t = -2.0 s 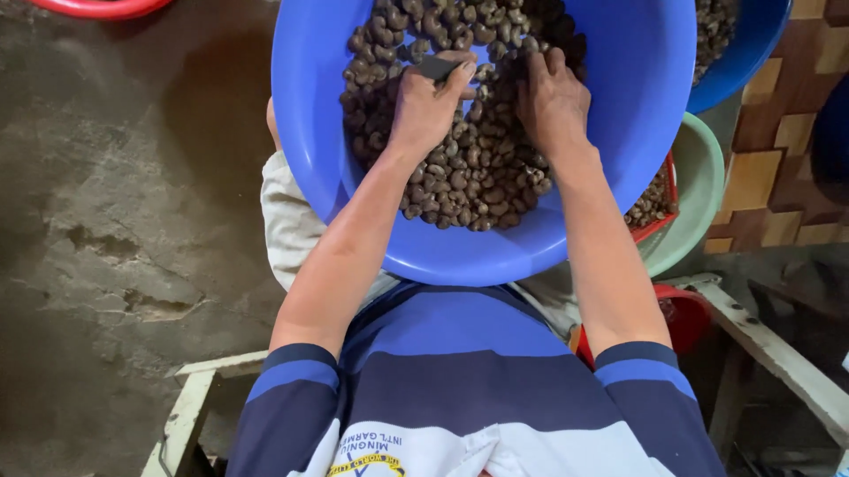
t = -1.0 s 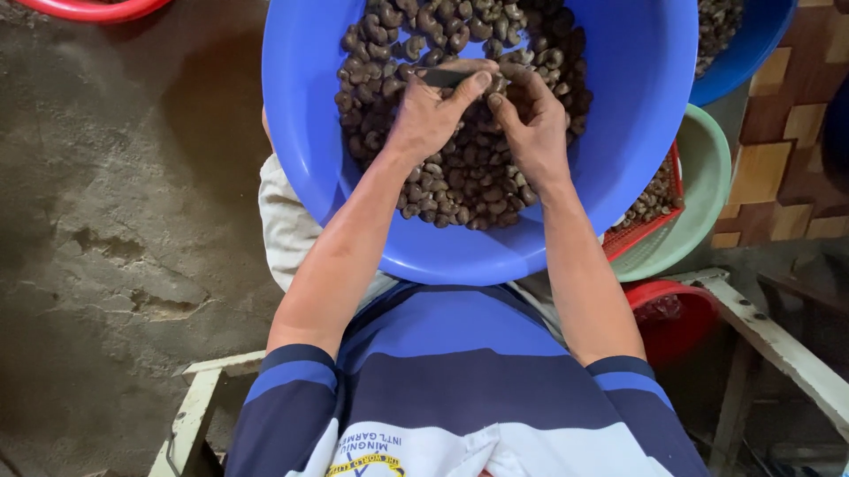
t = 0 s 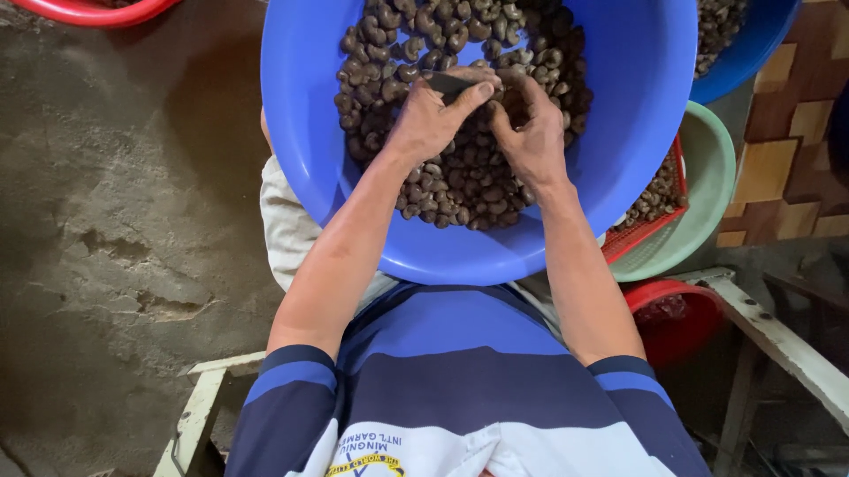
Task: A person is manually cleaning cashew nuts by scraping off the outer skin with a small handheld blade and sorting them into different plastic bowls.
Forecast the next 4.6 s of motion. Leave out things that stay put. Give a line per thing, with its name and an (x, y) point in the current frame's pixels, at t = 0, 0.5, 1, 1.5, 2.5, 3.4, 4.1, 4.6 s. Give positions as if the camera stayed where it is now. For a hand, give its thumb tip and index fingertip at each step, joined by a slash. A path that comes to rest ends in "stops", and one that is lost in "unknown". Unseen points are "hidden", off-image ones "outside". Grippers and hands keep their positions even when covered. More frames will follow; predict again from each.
left hand: (489, 90)/(498, 84) (489, 88)/(501, 79) (488, 88)/(498, 79) (486, 86)/(498, 75) (489, 87)/(499, 76) (479, 77)/(489, 64) (485, 85)/(495, 76) (482, 83)/(492, 72)

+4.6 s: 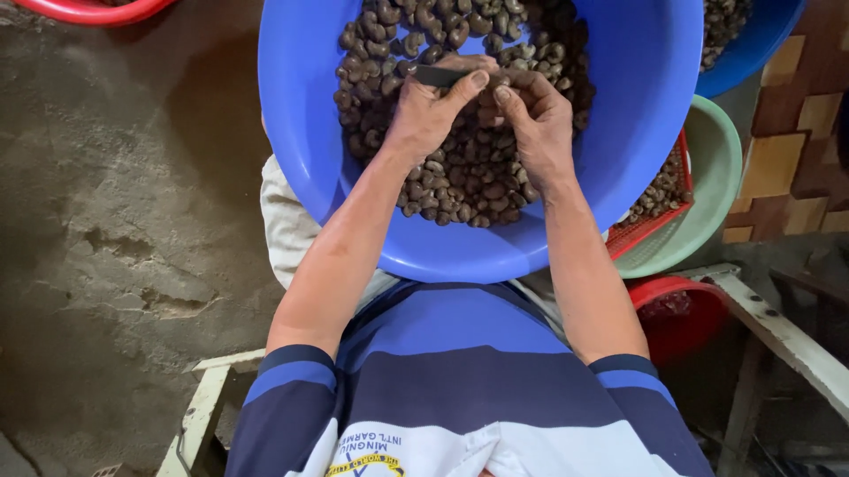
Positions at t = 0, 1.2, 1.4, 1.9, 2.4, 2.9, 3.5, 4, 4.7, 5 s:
handful of brown cashew nuts: (500, 81) (729, 148) (726, 191) hidden hidden hidden hidden hidden hidden hidden
handful of brown cashew nuts: hidden hidden hidden hidden hidden (507, 72) (503, 81) (501, 85) stops
left hand: (484, 79)/(494, 68) (468, 73)/(469, 54) (466, 71)/(471, 57) (471, 72)/(474, 59) (465, 68)/(468, 56) (483, 73)/(493, 60) (485, 77)/(494, 66) (486, 80)/(495, 68) (489, 83)/(497, 73) (482, 77)/(490, 64)
right hand: (500, 90)/(493, 80) (724, 155)/(733, 149) (715, 179)/(720, 179) (718, 144)/(723, 127) (510, 71)/(505, 58) (511, 66)/(506, 63) (498, 92)/(503, 64) (492, 93)/(499, 65) (497, 95)/(497, 73) (495, 100)/(493, 75)

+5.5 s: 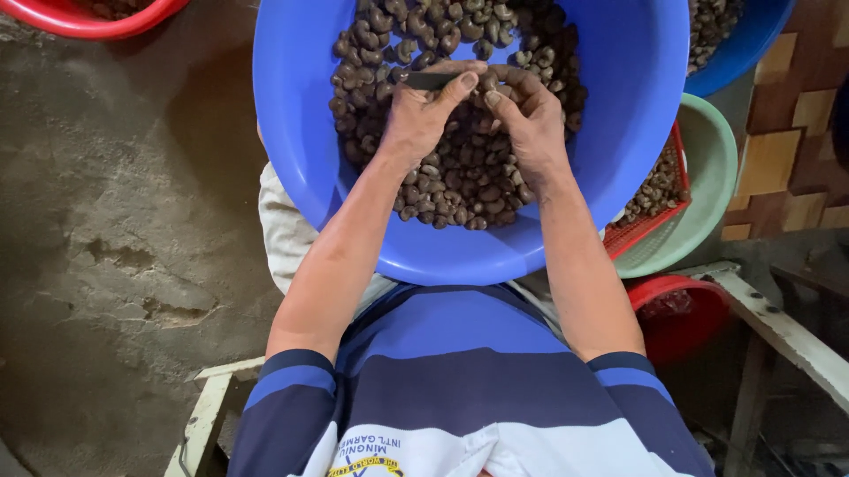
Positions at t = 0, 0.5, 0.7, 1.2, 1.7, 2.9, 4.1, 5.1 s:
handful of brown cashew nuts: (488, 83) (488, 81) (488, 85) (487, 85) (486, 91) (504, 90) hidden hidden
left hand: (474, 80)/(483, 67) (476, 81)/(484, 65) (476, 80)/(487, 71) (477, 76)/(481, 70) (472, 77)/(480, 67) (482, 73)/(483, 68) (462, 74)/(464, 64) (490, 77)/(498, 66)
right hand: (488, 92)/(488, 74) (490, 91)/(486, 73) (490, 88)/(486, 72) (485, 92)/(484, 88) (485, 104)/(485, 88) (507, 94)/(501, 78) (515, 98)/(522, 82) (493, 92)/(501, 69)

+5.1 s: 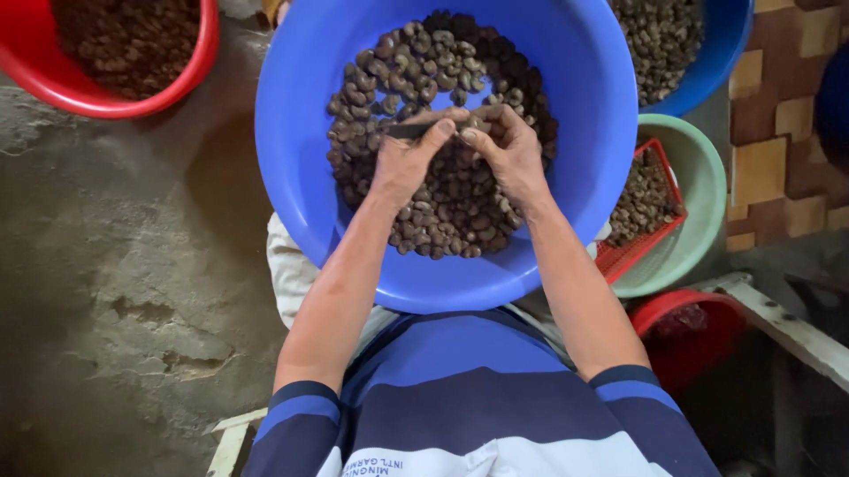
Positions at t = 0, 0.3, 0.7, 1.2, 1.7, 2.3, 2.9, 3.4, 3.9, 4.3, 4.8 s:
right hand: (466, 134)/(472, 115) (466, 133)/(468, 113) (464, 137)/(475, 117) (470, 133)/(473, 116) (461, 140)/(476, 123) (466, 136)/(482, 126) (459, 140)/(471, 131) (465, 137)/(467, 126) (461, 143)/(465, 129) (469, 136)/(468, 128) (476, 131)/(467, 135)

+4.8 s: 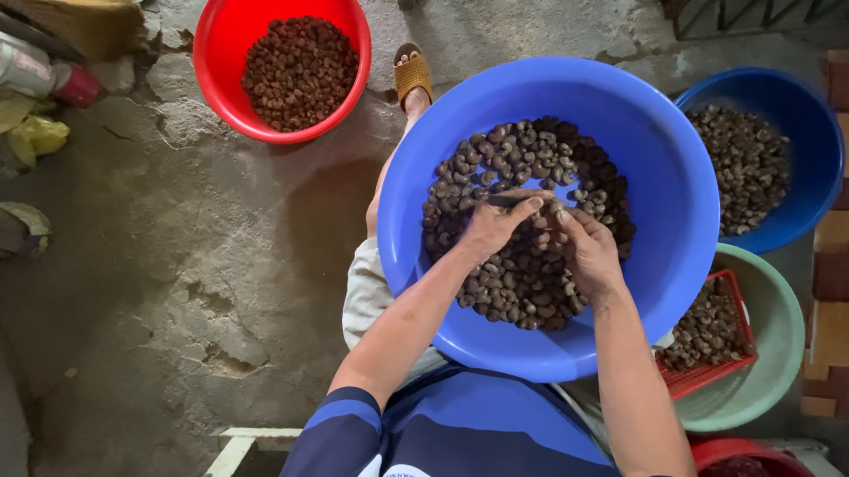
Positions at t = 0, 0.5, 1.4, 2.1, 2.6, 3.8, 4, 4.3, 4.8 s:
right hand: (560, 213)/(550, 215) (554, 215)/(542, 219) (555, 212)/(561, 208) (554, 214)/(565, 206) (548, 219)/(562, 204) (546, 222)/(559, 206) (547, 220)/(562, 202) (547, 221)/(560, 199) (551, 219)/(569, 211)

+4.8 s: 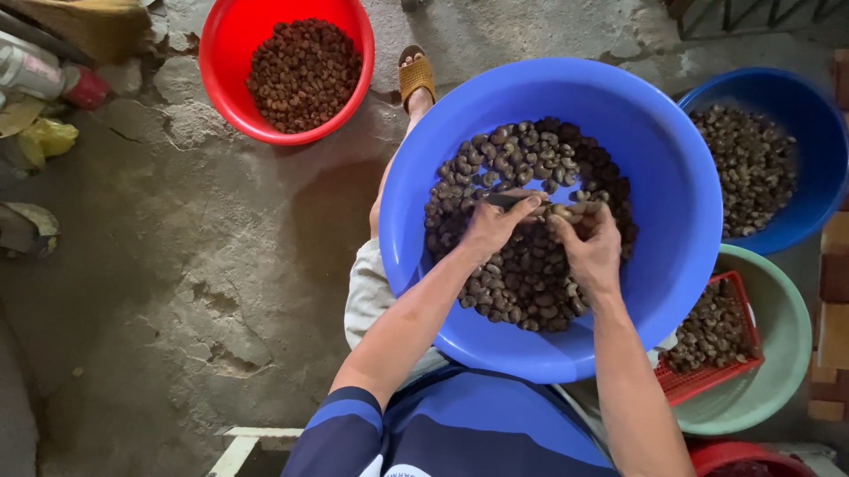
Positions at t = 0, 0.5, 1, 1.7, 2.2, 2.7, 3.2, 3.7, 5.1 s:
small black scraping blade: (503, 200) (496, 201) (502, 168) hidden hidden (482, 292) (511, 253) (500, 193) (498, 195)
handful of brown cashew nuts: (560, 212) (790, 345) (766, 359) hidden hidden hidden hidden hidden hidden
handful of brown cashew nuts: hidden hidden hidden hidden hidden (574, 277) (561, 247) (546, 206) (552, 206)
left hand: (540, 198)/(546, 192) (532, 205)/(530, 203) (530, 172)/(534, 158) (475, 299)/(479, 288) (481, 311)/(485, 298) (523, 293)/(522, 280) (552, 254)/(550, 243) (530, 197)/(536, 192) (534, 190)/(540, 188)
right hand: (553, 218)/(572, 210) (768, 326)/(786, 335) (756, 347)/(767, 346) (513, 188)/(506, 169) (520, 228)/(523, 209) (581, 268)/(570, 269) (562, 252)/(557, 240) (543, 214)/(543, 204) (552, 210)/(559, 210)

